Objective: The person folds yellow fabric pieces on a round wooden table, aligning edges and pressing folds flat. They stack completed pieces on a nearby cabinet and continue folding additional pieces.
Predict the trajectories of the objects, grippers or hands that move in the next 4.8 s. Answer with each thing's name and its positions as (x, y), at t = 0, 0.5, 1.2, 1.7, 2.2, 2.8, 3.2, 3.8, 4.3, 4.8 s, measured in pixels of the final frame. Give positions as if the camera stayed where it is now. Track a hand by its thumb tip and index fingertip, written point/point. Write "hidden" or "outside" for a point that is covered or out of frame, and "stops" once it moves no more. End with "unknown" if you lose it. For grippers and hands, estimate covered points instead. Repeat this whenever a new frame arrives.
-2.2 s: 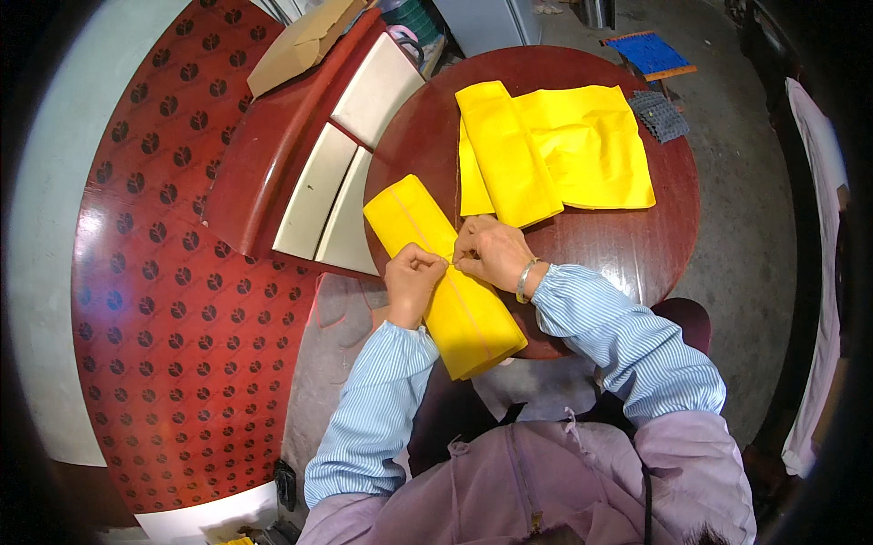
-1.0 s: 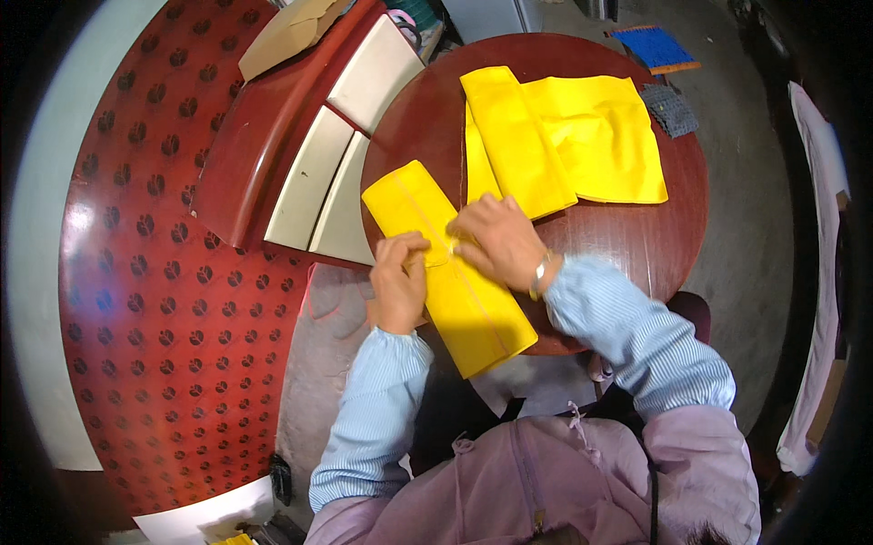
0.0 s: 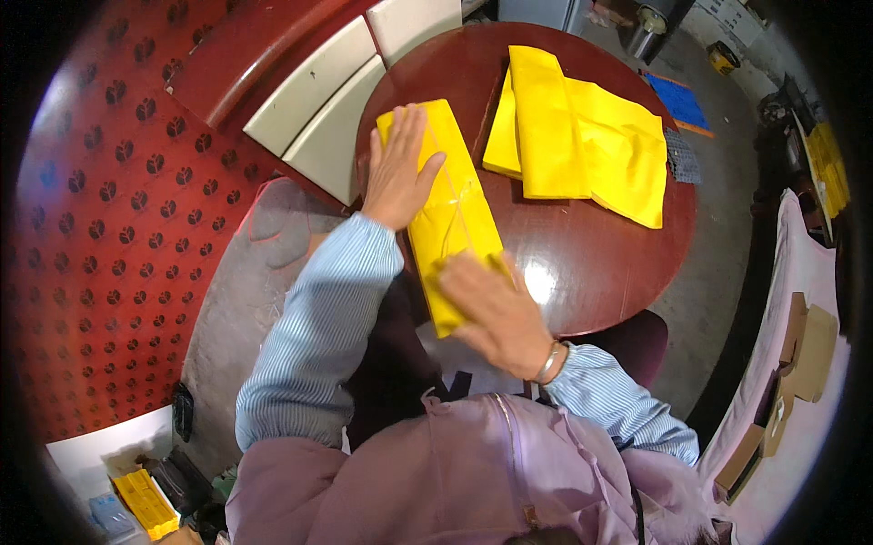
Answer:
tied bundle of folded yellow fabric: (443, 211) (440, 206) (449, 209) (450, 209) (442, 243) (453, 233) (468, 146) (409, 217) (490, 206) (407, 167)
left hand: (440, 160)/(421, 115) (439, 287)/(420, 247) (455, 156)/(444, 121) (405, 242)/(389, 236) (438, 316)/(435, 297) (446, 231)/(434, 219) (456, 236)/(429, 153) (449, 232)/(432, 166) (484, 221)/(458, 191) (403, 224)/(372, 167)
right hand: (463, 326)/(455, 274) (499, 282)/(505, 243) (432, 333)/(421, 288) (498, 254)/(505, 220) (499, 331)/(503, 303) (484, 242)/(479, 234) (495, 257)/(504, 165) (476, 269)/(478, 201) (525, 222)/(495, 214) (452, 160)/(434, 158)

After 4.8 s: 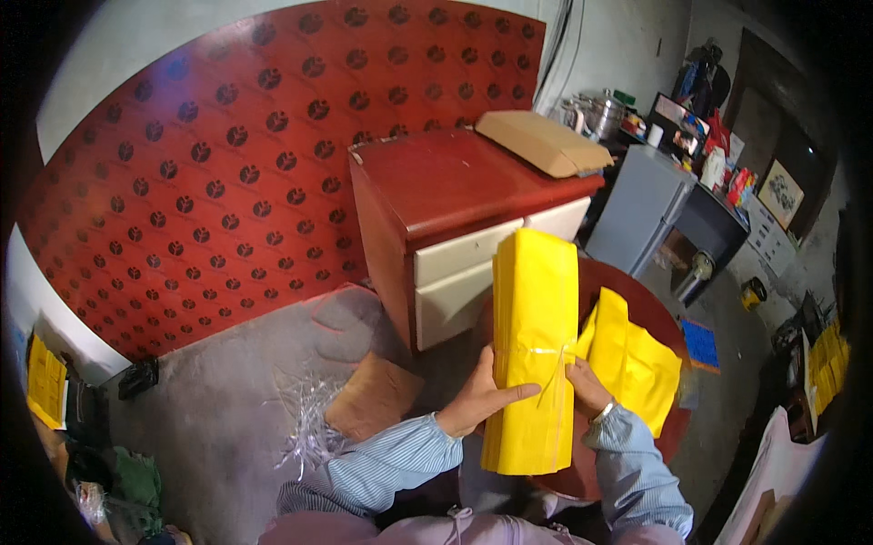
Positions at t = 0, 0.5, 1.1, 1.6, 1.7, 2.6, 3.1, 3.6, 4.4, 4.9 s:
tied bundle of folded yellow fabric: (533, 353) (418, 185) stops
folded yellow fabric piece: (608, 341) (608, 341) (608, 341) (608, 341) (608, 341) (608, 341) (608, 341) (603, 352) (512, 375) (513, 333)
left hand: (537, 386)/(517, 343) (422, 183)/(422, 180) (419, 152)/(406, 132) (418, 162)/(408, 151) (403, 153)/(392, 143) (457, 362)/(461, 350) outside (611, 395)/(607, 382) (495, 351)/(498, 350) (492, 306)/(490, 291)
right hand: (560, 360)/(539, 353) (481, 192)/(461, 203) (459, 217)/(464, 191) (429, 233)/(428, 197) (446, 224)/(448, 191) (562, 441)/(554, 439) (582, 467)/(580, 460) (598, 396)/(589, 396) (522, 438)/(510, 439) (521, 383)/(506, 389)

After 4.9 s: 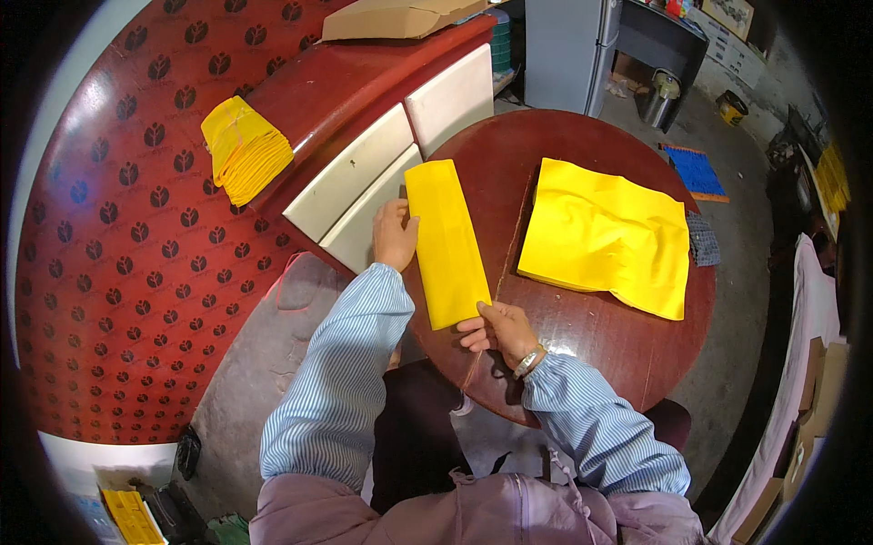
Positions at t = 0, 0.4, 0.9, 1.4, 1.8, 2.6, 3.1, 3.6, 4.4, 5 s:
folded yellow fabric piece: (447, 243) (446, 238) (447, 235) (443, 221) stops
left hand: (412, 219)/(404, 202) (473, 233)/(449, 199) (482, 270)/(461, 223) (488, 294)/(469, 246) (256, 199)/(199, 185) (293, 174)/(254, 139) (296, 172)/(258, 141) (492, 332)/(494, 288) (526, 374)/(527, 369) (519, 372)/(518, 373)
right hand: (480, 301)/(467, 313) (473, 306)/(458, 316) (506, 347)/(496, 340) (543, 372)/(533, 369) (539, 380)/(529, 379) (536, 391)/(528, 384) (531, 389)/(523, 381) (561, 359)/(557, 361) (534, 331)/(530, 322) (509, 342)/(506, 337)

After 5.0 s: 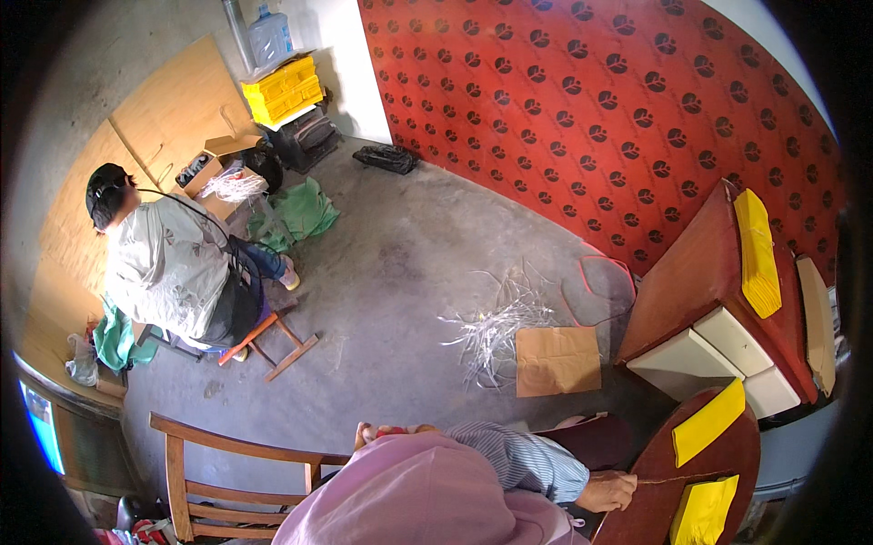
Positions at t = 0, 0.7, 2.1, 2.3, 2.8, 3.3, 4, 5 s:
stack of flat yellow fabric sheets: (704, 515) (704, 515) (704, 515) (704, 515) (704, 515) (704, 515) (704, 515) (690, 535)
left hand: (617, 509)/(616, 508) (606, 516)/(605, 515) (668, 481)/(692, 449) (663, 480)/(689, 451) (662, 479)/(689, 449) (652, 498)/(685, 473) (609, 522)/(641, 517) (656, 544)/outside
right hand: (636, 495)/(633, 490) (643, 527)/(638, 520) (563, 494)/(552, 492) (559, 501)/(549, 499) (561, 505)/(553, 500) (593, 504)/(589, 497) outside outside

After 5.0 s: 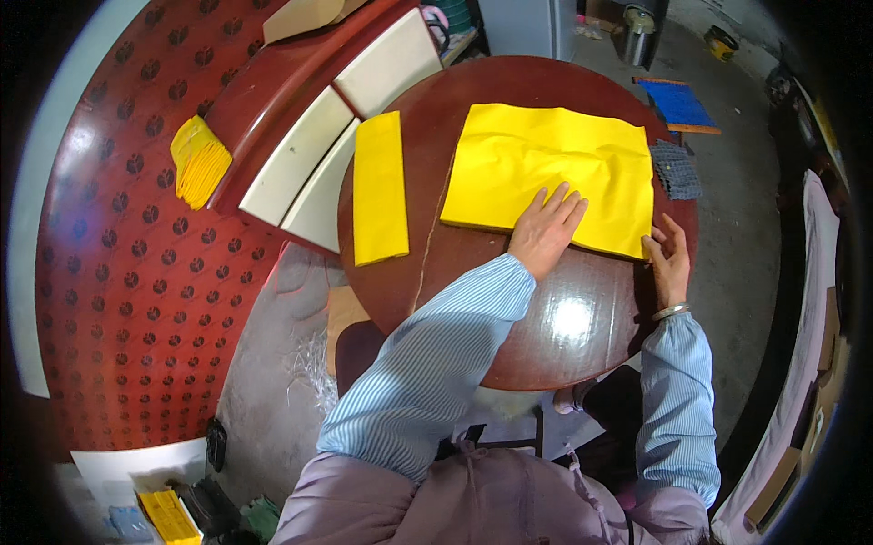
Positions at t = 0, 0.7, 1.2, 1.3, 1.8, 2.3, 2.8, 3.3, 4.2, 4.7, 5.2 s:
stack of flat yellow fabric sheets: (552, 173) (548, 214) (563, 219) (564, 218) (560, 218) stops
left hand: (559, 228)/(581, 201) (511, 260)/(556, 250) (523, 288)/(572, 266) (542, 313)/(579, 292) (561, 326)/(575, 314) (575, 312)/(572, 305) (575, 303)/(571, 299) (572, 317)/(577, 311) (573, 309)/(571, 301) (570, 319)/(574, 314) (572, 308)/(573, 303)
right hand: (647, 236)/(661, 214) (613, 334)/(625, 307) (598, 337)/(594, 320) (596, 338)/(593, 321) (593, 332)/(597, 319) (592, 329)/(611, 318) (594, 332)/(595, 319) (593, 327)/(596, 319) (592, 329)/(597, 313) (592, 327)/(596, 321) (593, 327)/(596, 321)

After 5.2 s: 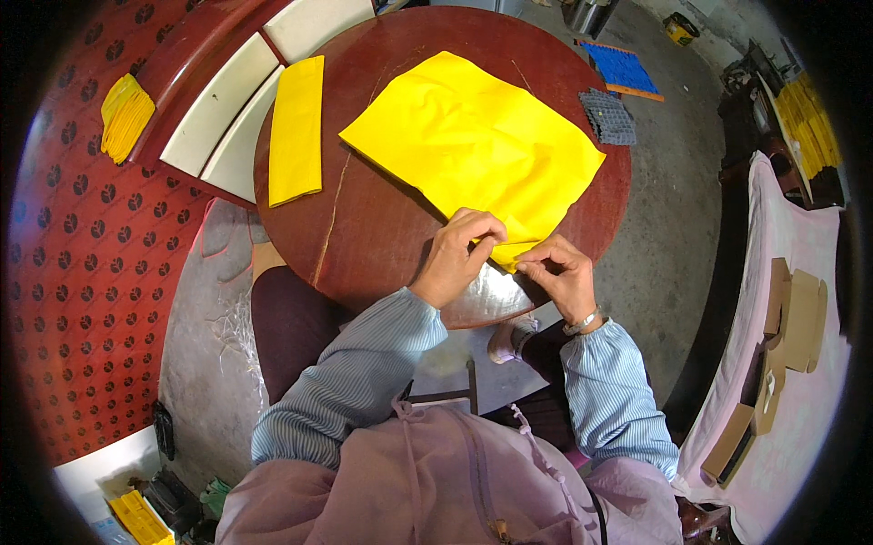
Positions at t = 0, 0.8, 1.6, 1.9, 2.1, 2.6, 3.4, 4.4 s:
left hand: (495, 243)/(497, 238) (493, 242)/(494, 235) (495, 244)/(500, 237) (491, 258)/(503, 249) (493, 262)/(503, 249) (498, 242)/(496, 236) (501, 252)/(497, 244) (500, 245)/(508, 242)
right hand: (520, 266)/(523, 259) (519, 267)/(524, 259) (521, 266)/(526, 259) (520, 266)/(527, 259) (520, 266)/(528, 260) (521, 267)/(525, 259) (554, 232)/(554, 228) (540, 269)/(541, 254)

